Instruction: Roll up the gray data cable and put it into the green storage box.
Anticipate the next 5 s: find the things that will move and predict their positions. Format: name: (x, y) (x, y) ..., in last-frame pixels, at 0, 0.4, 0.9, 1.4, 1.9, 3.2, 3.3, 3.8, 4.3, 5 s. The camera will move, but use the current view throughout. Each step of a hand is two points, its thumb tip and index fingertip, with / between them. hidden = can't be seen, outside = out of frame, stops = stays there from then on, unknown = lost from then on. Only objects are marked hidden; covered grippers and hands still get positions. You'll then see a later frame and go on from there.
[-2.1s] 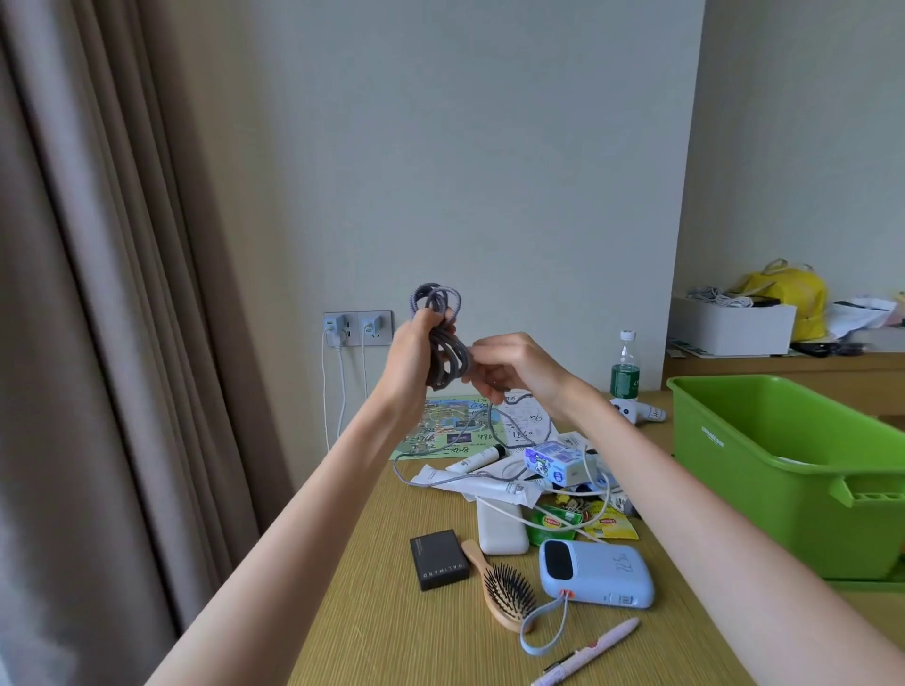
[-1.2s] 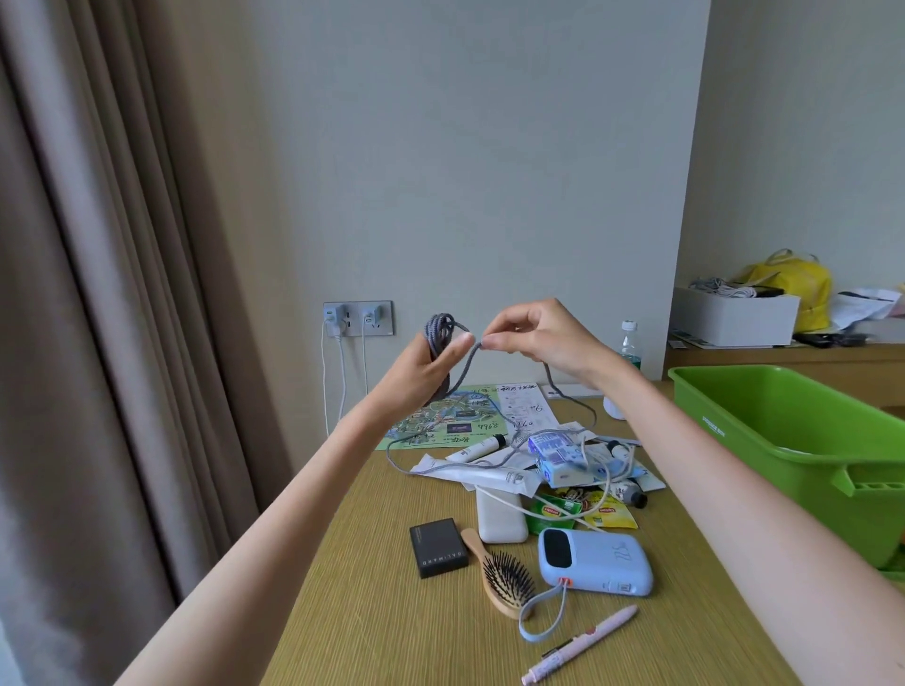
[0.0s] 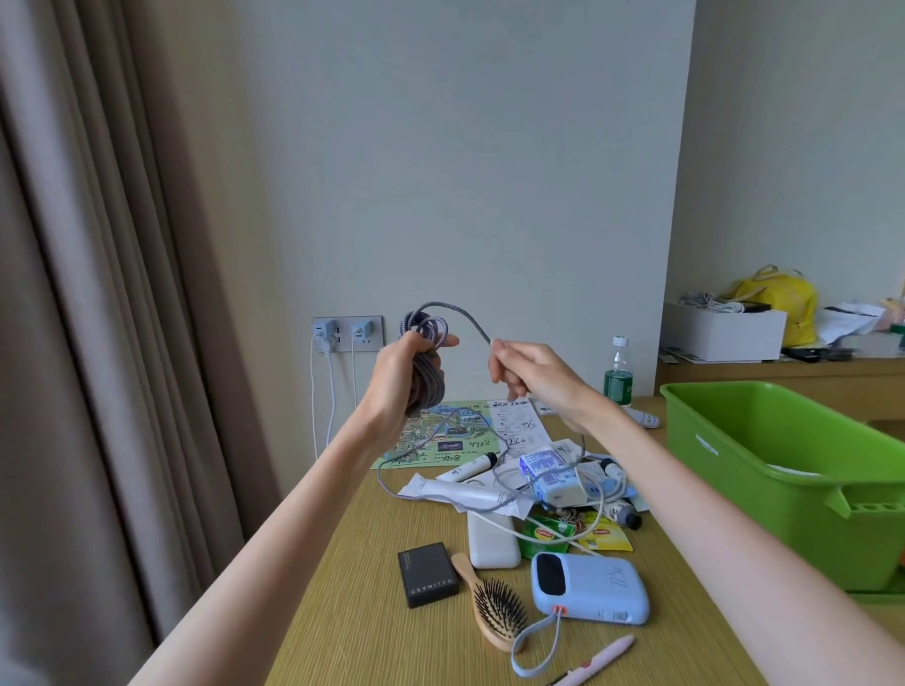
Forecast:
gray braided data cable: (426, 361) (437, 347) (406, 340) (423, 370) (463, 387) (367, 337) (353, 339) (364, 373) (407, 400) (403, 371)
left hand: (426, 342)/(459, 347) (433, 329)/(473, 342) (404, 322)/(419, 337) (455, 335)/(444, 372) (481, 372)/(475, 396) (372, 315)/(391, 330) (355, 318)/(369, 335) (396, 353)/(376, 380) (426, 382)/(426, 407) (408, 350)/(436, 352)
right hand: (493, 342)/(494, 379) (466, 360)/(488, 400) (467, 391)/(497, 410) (479, 349)/(483, 368) (470, 329)/(483, 336) (421, 398)/(453, 407) (426, 394)/(454, 397) (399, 350)/(404, 370) (409, 350)/(436, 353) (449, 343)/(445, 383)

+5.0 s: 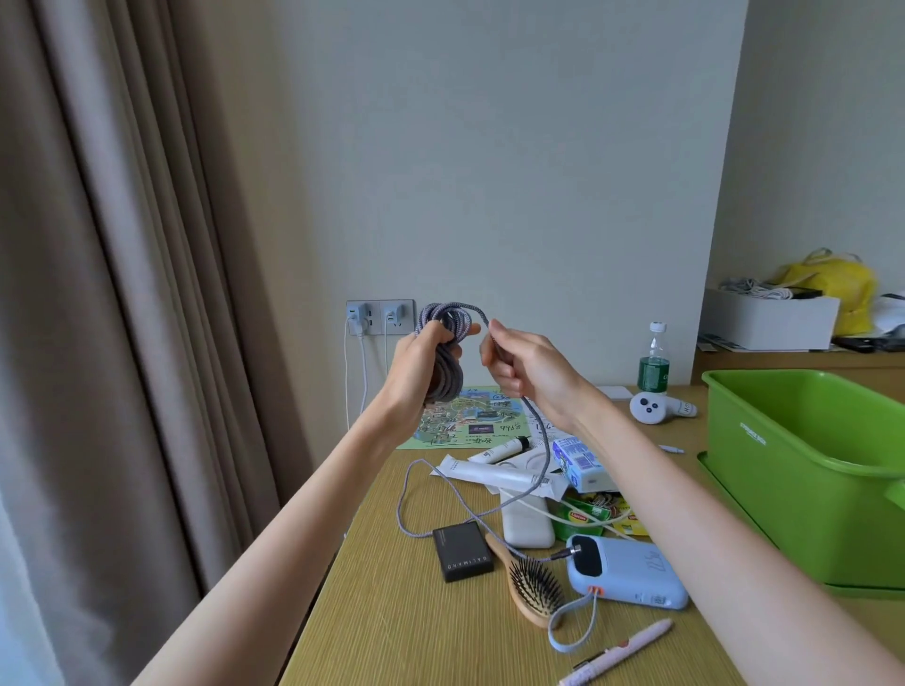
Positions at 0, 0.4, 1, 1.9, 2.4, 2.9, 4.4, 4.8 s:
gray braided data cable: (444, 351) (460, 348) (399, 337) (422, 365) (378, 362) (335, 356) (332, 371) (329, 376)
left hand: (449, 330)/(476, 333) (471, 329)/(481, 332) (398, 319)/(415, 324) (451, 367)/(429, 377) (378, 341)/(407, 348) (343, 340)/(348, 351) (361, 363)/(349, 372) (343, 362)/(355, 373)
right hand: (489, 324)/(486, 363) (474, 327)/(486, 385) (467, 378)/(486, 390) (421, 334)/(428, 337) (417, 321)/(415, 354) (359, 336)/(363, 372) (325, 331)/(335, 340) (339, 315)/(363, 334)

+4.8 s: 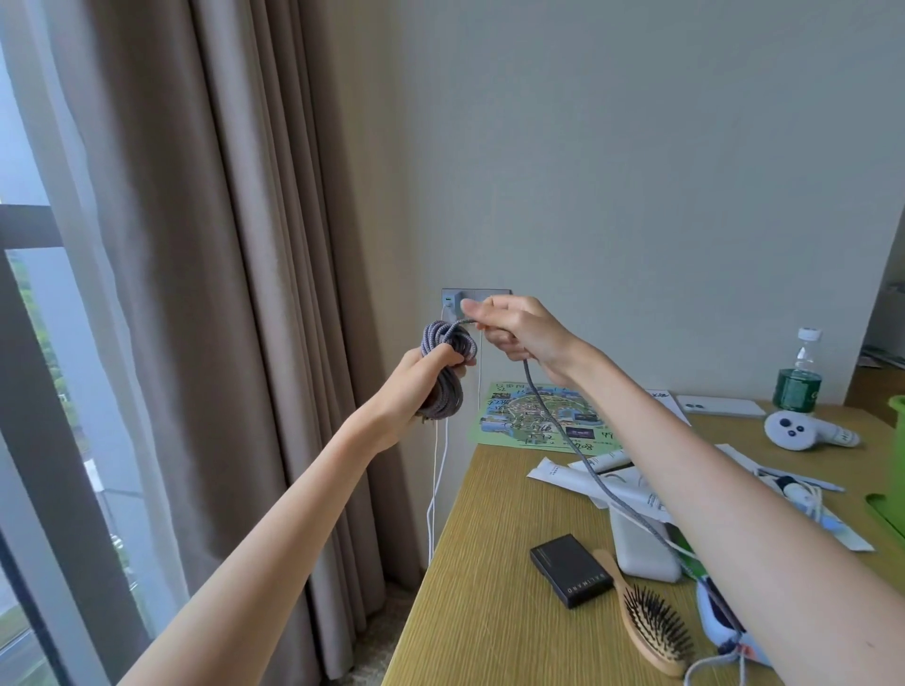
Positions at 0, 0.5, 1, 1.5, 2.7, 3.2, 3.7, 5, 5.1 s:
gray braided data cable: (445, 368) (423, 342) (434, 321) (404, 323) (478, 389) (499, 386) (517, 408) (535, 408) (548, 409)
left hand: (459, 354)/(471, 367) (433, 324)/(467, 321) (445, 304)/(470, 313) (410, 306)/(423, 317) (501, 406)/(491, 402) (514, 391)/(502, 402) (534, 421)/(518, 426) (552, 416)/(515, 393) (568, 418)/(553, 379)
right hand: (461, 305)/(483, 325) (474, 313)/(487, 360) (450, 322)/(487, 368) (464, 371)/(501, 380) (496, 370)/(479, 365) (511, 372)/(514, 376) (504, 341)/(512, 345) (528, 372)/(547, 389) (527, 367)/(542, 381)

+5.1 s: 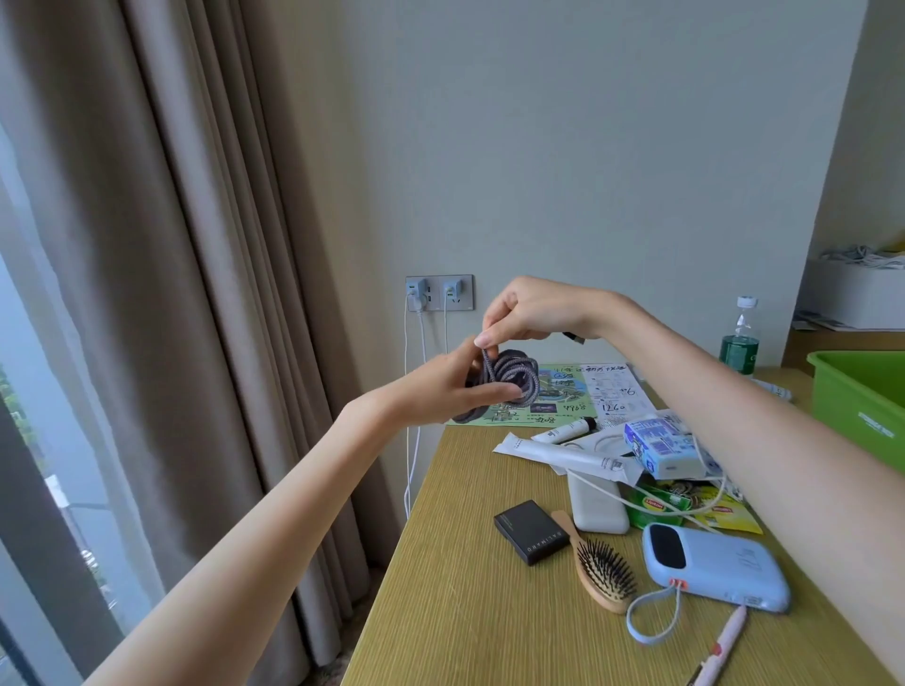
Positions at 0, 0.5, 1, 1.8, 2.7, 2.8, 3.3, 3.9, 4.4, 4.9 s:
gray braided data cable: (498, 382) (491, 344) (498, 383) (498, 387) (502, 391) (501, 385) (474, 381) (482, 393) (496, 385) (604, 347)
left hand: (516, 389)/(503, 354) (510, 333)/(487, 340) (515, 386)/(497, 381) (512, 393)/(497, 386) (515, 399)/(500, 372) (512, 390)/(496, 376) (491, 382)/(465, 389) (494, 388)/(475, 396) (504, 379)/(499, 394) (617, 360)/(591, 344)
right hand: (475, 343)/(491, 356) (498, 343)/(502, 357) (488, 332)/(490, 339) (497, 343)/(493, 355) (508, 372)/(514, 369) (508, 372)/(511, 372) (495, 370)/(491, 369) (500, 381)/(505, 369) (536, 353)/(542, 347) (660, 340)/(673, 334)

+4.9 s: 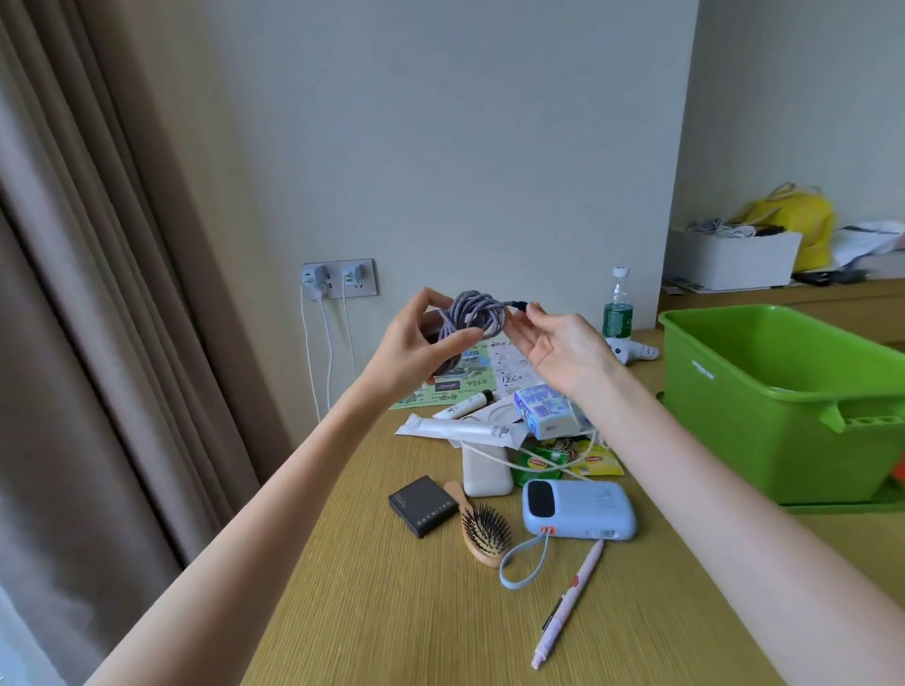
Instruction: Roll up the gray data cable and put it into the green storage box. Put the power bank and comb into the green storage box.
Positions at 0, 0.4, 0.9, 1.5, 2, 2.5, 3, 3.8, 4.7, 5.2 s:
gray braided data cable: (468, 320) (653, 295) (786, 362) hidden hidden hidden hidden hidden (791, 404) (791, 404)
light blue power bank: (578, 509) (578, 509) (578, 509) (578, 509) (578, 508) (588, 482) (673, 450) (654, 473) (542, 446) (602, 295)
wooden hairbrush: (482, 529) (482, 529) (482, 529) (482, 529) (482, 529) (482, 529) (482, 529) (482, 529) (435, 488) (523, 344)
left hand: (478, 331)/(457, 318) (678, 306)/(652, 280) (793, 362)/(793, 347) (638, 344)/(648, 351) (548, 487)/(549, 479) (532, 452)/(538, 445) (611, 527)/(573, 522) (514, 469)/(468, 455) (455, 491)/(423, 509) (542, 333)/(529, 360)
right hand: (520, 310)/(527, 303) (735, 269)/(726, 261) (870, 365)/(865, 362) (722, 359)/(706, 350) (575, 499)/(570, 478) (597, 522)/(601, 459) (670, 447)/(676, 446) (659, 448)/(637, 455) (541, 439)/(545, 458) (606, 313)/(610, 333)

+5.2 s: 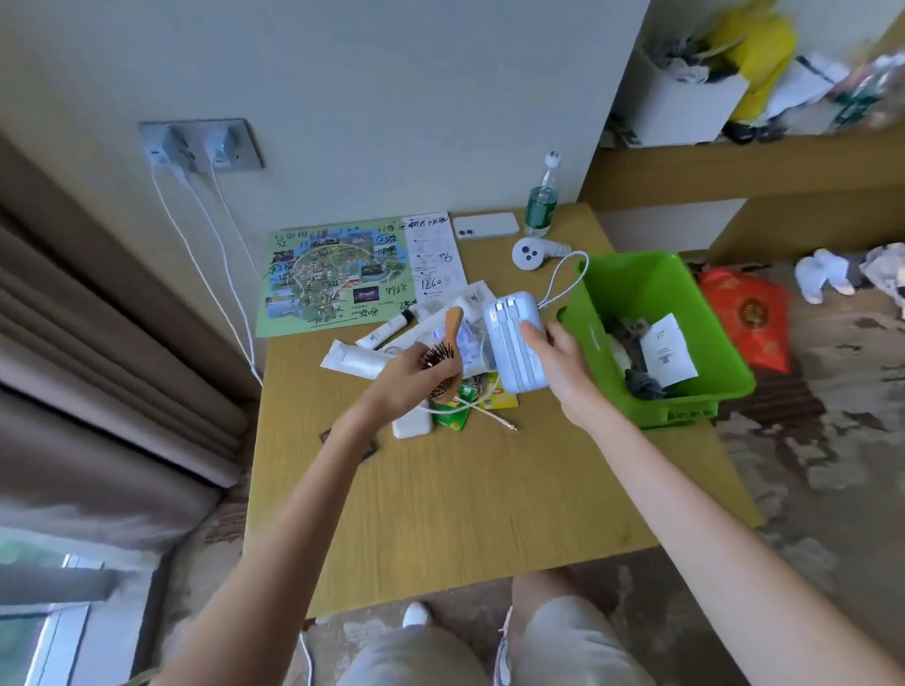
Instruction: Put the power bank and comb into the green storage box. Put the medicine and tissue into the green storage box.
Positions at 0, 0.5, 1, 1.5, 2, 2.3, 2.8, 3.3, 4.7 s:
light blue power bank: (518, 342) (677, 276) (606, 295) (626, 286) (649, 275) (666, 268) (666, 268) hidden hidden
wooden hairbrush: (443, 364) (568, 299) (563, 286) (625, 291) (627, 346) stops
pink pen: hidden hidden hidden hidden hidden (677, 338) (662, 383) stops
small medicine bottle with black cap: (517, 374) (517, 374) (517, 374) (517, 374) (517, 374) (517, 374) (517, 374) (517, 374) (536, 361)
left hand: (460, 363)/(447, 375) (587, 291)/(570, 306) (587, 272)/(566, 291) (656, 282)/(622, 292) (627, 304)/(617, 308) (661, 338)/(670, 340) (655, 312)/(665, 316) (499, 318)/(514, 316) (518, 376)/(509, 360)
right hand: (521, 325)/(522, 337) (651, 284)/(675, 299) (592, 326)/(589, 323) (694, 285)/(683, 272) (687, 299)/(694, 265) (689, 306)/(699, 266) (691, 303)/(699, 269) (592, 295)/(585, 274) (541, 348)/(545, 350)

